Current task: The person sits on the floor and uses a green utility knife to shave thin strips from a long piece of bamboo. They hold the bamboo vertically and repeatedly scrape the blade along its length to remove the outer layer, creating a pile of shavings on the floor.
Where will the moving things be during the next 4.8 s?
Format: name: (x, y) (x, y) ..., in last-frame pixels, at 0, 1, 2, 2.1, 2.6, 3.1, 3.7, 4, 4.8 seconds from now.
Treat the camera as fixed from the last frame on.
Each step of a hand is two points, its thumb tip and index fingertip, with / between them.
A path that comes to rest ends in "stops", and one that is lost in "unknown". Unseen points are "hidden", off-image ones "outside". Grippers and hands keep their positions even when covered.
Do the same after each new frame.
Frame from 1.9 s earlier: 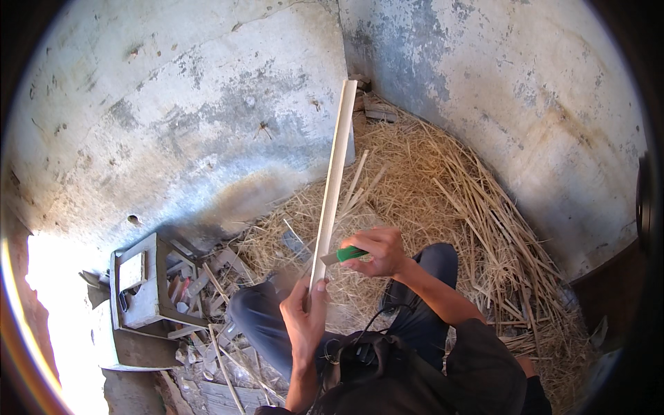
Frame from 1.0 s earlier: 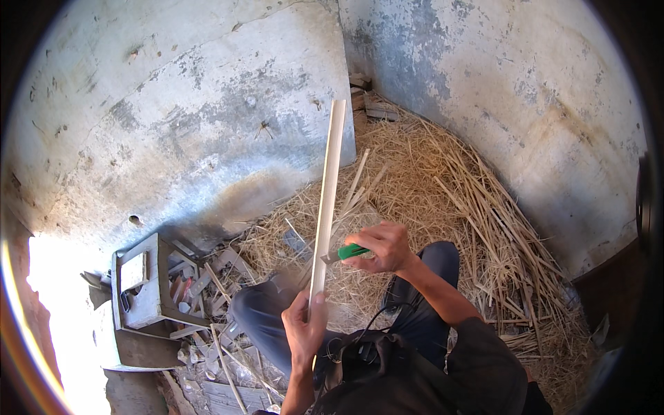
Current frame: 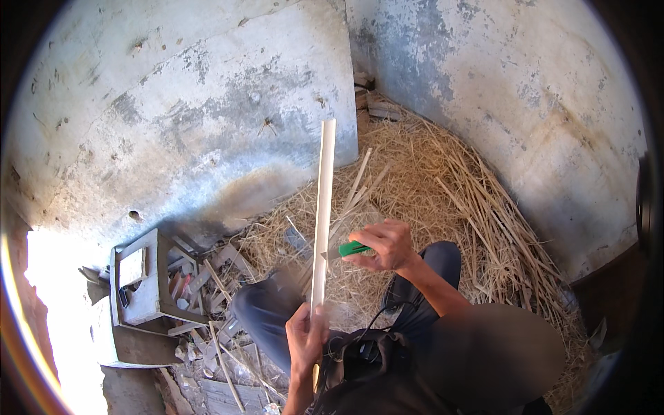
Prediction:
long split bamboo strip: (323, 223) (335, 222) (336, 216) (336, 216) (332, 229) (327, 228) (329, 227) (327, 235) (347, 253)
green utility knife: (351, 249) (354, 241) (352, 249) (356, 243) (358, 238) (354, 238) (354, 238) (356, 233) (381, 208)
left hand: (320, 306)/(328, 311) (325, 299)/(326, 302) (327, 282)/(337, 289) (327, 284)/(337, 292) (323, 301)/(328, 315) (320, 300)/(324, 313) (321, 299)/(317, 311) (321, 307)/(326, 320) (344, 290)/(347, 291)
right hand: (343, 258)/(356, 241) (348, 250)/(349, 236) (345, 257)/(353, 243) (348, 251)/(356, 237) (351, 246)/(359, 231) (346, 248)/(355, 234) (346, 246)/(357, 231) (350, 235)/(361, 223) (369, 212)/(372, 207)

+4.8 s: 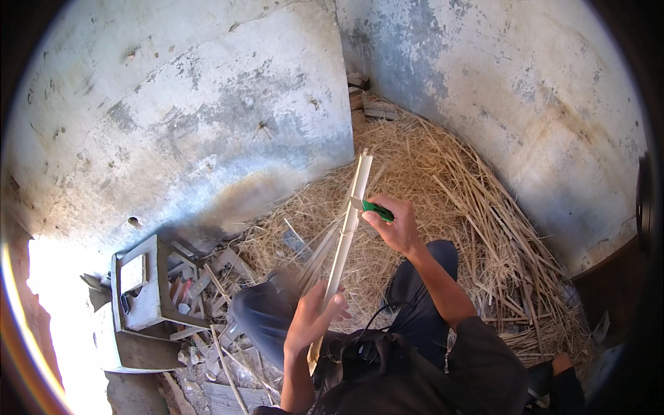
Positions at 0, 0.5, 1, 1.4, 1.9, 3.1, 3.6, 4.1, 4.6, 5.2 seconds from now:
long split bamboo strip: (341, 254) (345, 250) (320, 278) (318, 246) (333, 242) (325, 252) (319, 276) (332, 258) (329, 257) (321, 269)
green utility knife: (373, 209) (373, 219) (407, 184) (350, 263) (348, 261) (345, 262) (387, 202) (354, 251) (352, 249) (391, 206)
left hand: (339, 292)/(342, 292) (337, 277)/(342, 288) (314, 307)/(321, 324) (318, 278)/(328, 288) (328, 281)/(337, 290) (325, 287)/(332, 299) (317, 305)/(323, 319) (331, 288)/(336, 302) (330, 287)/(329, 296) (324, 302)/(320, 307)
right hand: (362, 213)/(365, 208) (363, 227)/(374, 214) (401, 185)/(399, 182) (342, 273)/(346, 257) (340, 276)/(347, 259) (336, 274)/(350, 255) (379, 204)/(380, 203) (347, 263)/(348, 247) (344, 259)/(351, 243) (382, 210)/(381, 206)

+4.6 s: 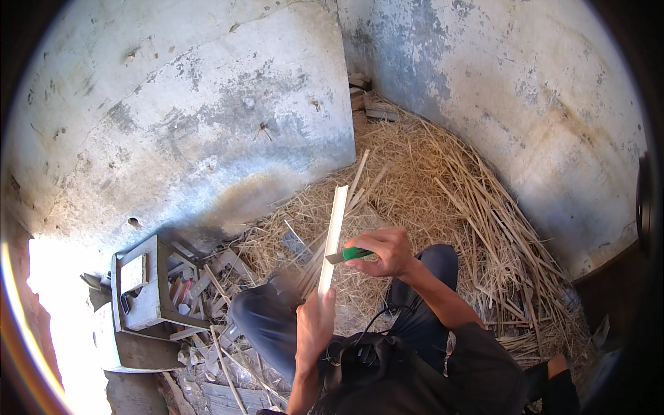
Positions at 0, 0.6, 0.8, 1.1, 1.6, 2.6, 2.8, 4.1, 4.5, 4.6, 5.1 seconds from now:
long split bamboo strip: (329, 261) (321, 273) (327, 265) (332, 267) (337, 281) (331, 275) (331, 276) (329, 289) (328, 291) (337, 304) (336, 275)
green utility knife: (353, 253) (392, 211) (357, 251) (355, 257) (389, 210) (354, 259) (357, 255) (358, 259) (374, 228) (415, 181) (366, 234)
left hand: (330, 291)/(329, 300) (324, 306)/(320, 311) (329, 299)/(323, 307) (335, 300)/(327, 309) (337, 321)/(332, 329) (332, 312)/(328, 314) (333, 315)/(329, 315) (327, 330)/(323, 329) (325, 334)/(321, 332) (326, 341)/(322, 340) (336, 314)/(323, 316)
right hand: (345, 263)/(351, 248) (384, 215)/(382, 211) (350, 259)/(354, 245) (346, 267)/(353, 252) (380, 213)/(381, 207) (345, 272)/(351, 256) (349, 264)/(357, 251) (351, 270)/(358, 253) (368, 238)/(375, 222) (399, 200)/(401, 198) (350, 238)/(341, 237)

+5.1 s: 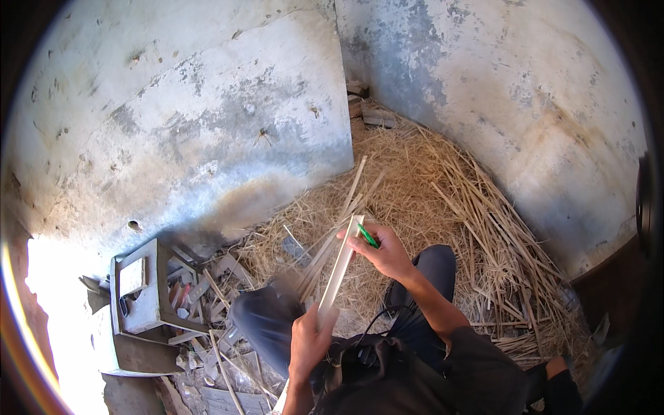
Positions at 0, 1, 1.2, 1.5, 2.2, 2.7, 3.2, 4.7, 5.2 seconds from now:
long split bamboo strip: (337, 275) (353, 227) (358, 208) (373, 197) (359, 153) (345, 148) (342, 157) (350, 169) (352, 178)
green utility knife: (366, 234) (430, 191) (397, 221) (397, 216) (364, 267) (356, 277) (357, 269) (358, 268) (392, 233)
left hand: (337, 313)/(324, 316) (309, 326)/(299, 316) (327, 320)/(314, 304) (341, 315)/(329, 298) (326, 297)/(340, 308) (322, 294)/(337, 308) (318, 293)/(327, 310) (328, 308)/(327, 321) (330, 313)/(331, 327)
right hand: (351, 237)/(342, 237) (428, 179)/(410, 172) (386, 224)/(377, 210) (367, 232)/(361, 227) (358, 277)/(354, 259) (350, 287)/(349, 269) (351, 278)/(352, 256) (352, 276)/(356, 261) (379, 243)/(380, 230)

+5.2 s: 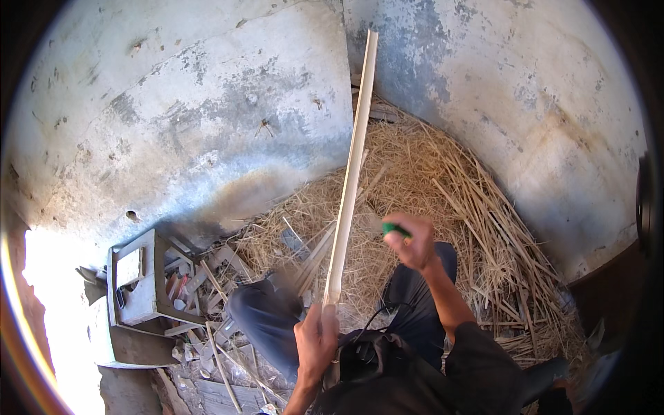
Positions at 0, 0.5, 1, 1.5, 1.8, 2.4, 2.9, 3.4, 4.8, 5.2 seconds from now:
long split bamboo strip: (353, 171) (351, 161) (378, 192) (343, 170) (333, 161) (337, 163) (372, 183) (343, 163) (352, 181) (381, 178)
green utility knife: (392, 228) (353, 268) (404, 190) (367, 248) (355, 273) (354, 269) (408, 189) (353, 273) (397, 206) (376, 236)
left hand: (329, 308)/(329, 323) (329, 307)/(326, 310) (333, 321)/(333, 337) (327, 301)/(340, 315) (336, 300)/(343, 305) (337, 299)/(333, 298) (340, 320)/(337, 317) (335, 303)/(338, 301) (341, 319)/(335, 312) (346, 293)/(325, 282)
right hand: (379, 238)/(380, 225) (348, 277)/(353, 262) (390, 201)/(391, 196) (358, 260)/(354, 248) (348, 284)/(350, 265) (349, 279)/(351, 260) (393, 202)/(395, 196) (348, 283)/(350, 263) (392, 211)/(384, 211) (351, 244)/(356, 248)

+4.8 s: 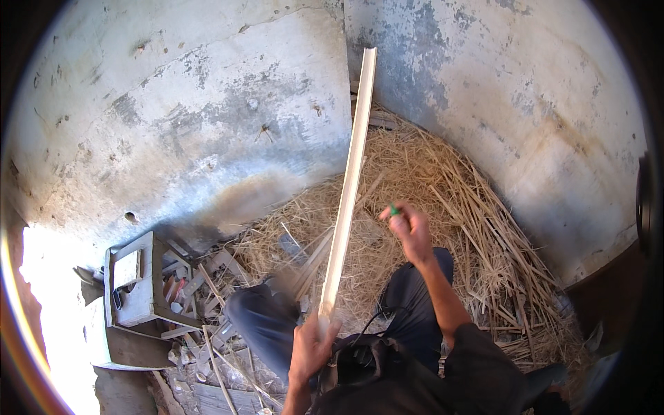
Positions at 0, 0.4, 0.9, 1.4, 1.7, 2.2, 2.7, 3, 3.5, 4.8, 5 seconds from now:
long split bamboo strip: (351, 187) (379, 184) (354, 172) (349, 170) (349, 173) (348, 181) (372, 219) (380, 211) (377, 204) (348, 195) (346, 197)
green utility knife: (394, 212) (374, 241) (359, 268) (352, 271) (352, 269) (351, 269) (407, 202) (397, 221) (398, 225) (356, 267) (355, 266)
left hand: (339, 322)/(332, 315) (344, 297)/(323, 286) (336, 290)/(329, 284) (328, 286)/(331, 285) (327, 288)/(329, 289) (323, 293)/(326, 295) (330, 326)/(330, 326) (341, 318)/(328, 315) (346, 301)/(336, 291) (334, 293)/(327, 297) (331, 297)/(325, 299)
right hand: (390, 217)/(381, 216) (349, 249)/(354, 253) (352, 276)/(352, 258) (346, 280)/(346, 258) (348, 278)/(347, 258) (347, 278)/(347, 257) (399, 201)/(393, 198) (382, 222)/(372, 222) (369, 233)/(367, 231) (354, 275)/(354, 256) (354, 272)/(354, 253)

